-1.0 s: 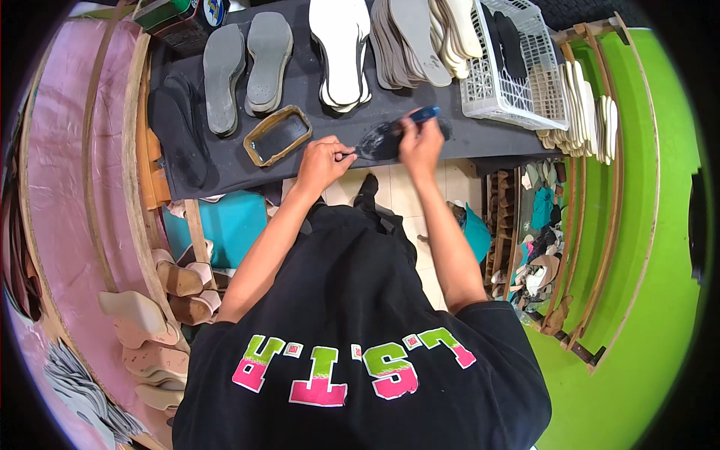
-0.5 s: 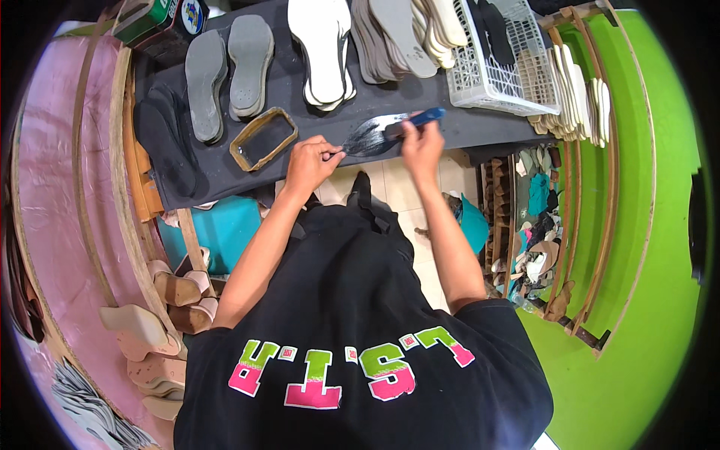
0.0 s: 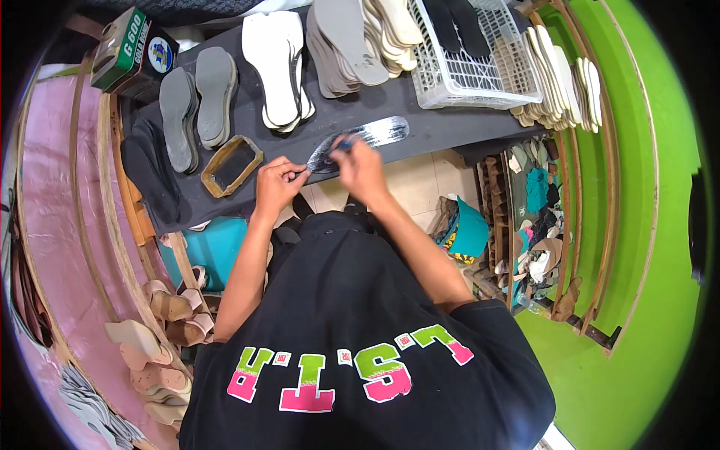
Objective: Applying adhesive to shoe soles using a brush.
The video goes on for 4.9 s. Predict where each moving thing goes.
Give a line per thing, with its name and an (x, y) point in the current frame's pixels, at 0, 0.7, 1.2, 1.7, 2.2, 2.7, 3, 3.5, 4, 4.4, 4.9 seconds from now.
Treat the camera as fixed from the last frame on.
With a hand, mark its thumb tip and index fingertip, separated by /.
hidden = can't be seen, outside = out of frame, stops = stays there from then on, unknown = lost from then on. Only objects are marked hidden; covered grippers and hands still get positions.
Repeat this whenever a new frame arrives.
blue-handled glue brush: (341, 147) (414, 120) (384, 122) (390, 122) (380, 122) (407, 129) (413, 124) (421, 127) (431, 119) (420, 106) (325, 150)
right hand: (344, 153)/(344, 143) (407, 121)/(409, 116) (374, 128)/(378, 123) (377, 125)/(380, 121) (367, 130)/(368, 120) (403, 130)/(405, 124) (400, 126)/(405, 123) (407, 126)/(410, 123) (419, 120)/(424, 116) (408, 109)/(410, 104) (322, 156)/(320, 146)

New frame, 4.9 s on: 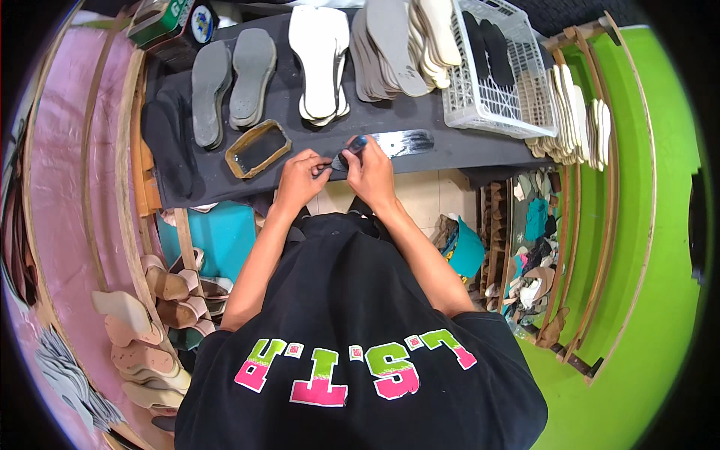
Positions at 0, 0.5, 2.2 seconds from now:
blue-handled glue brush: (351, 151) (278, 129) (270, 127)
left hand: (328, 171)/(329, 161) (259, 172)/(237, 149) (314, 156)/(316, 146)
right hand: (349, 156)/(350, 145) (271, 139)/(271, 128) (429, 149)/(429, 130)

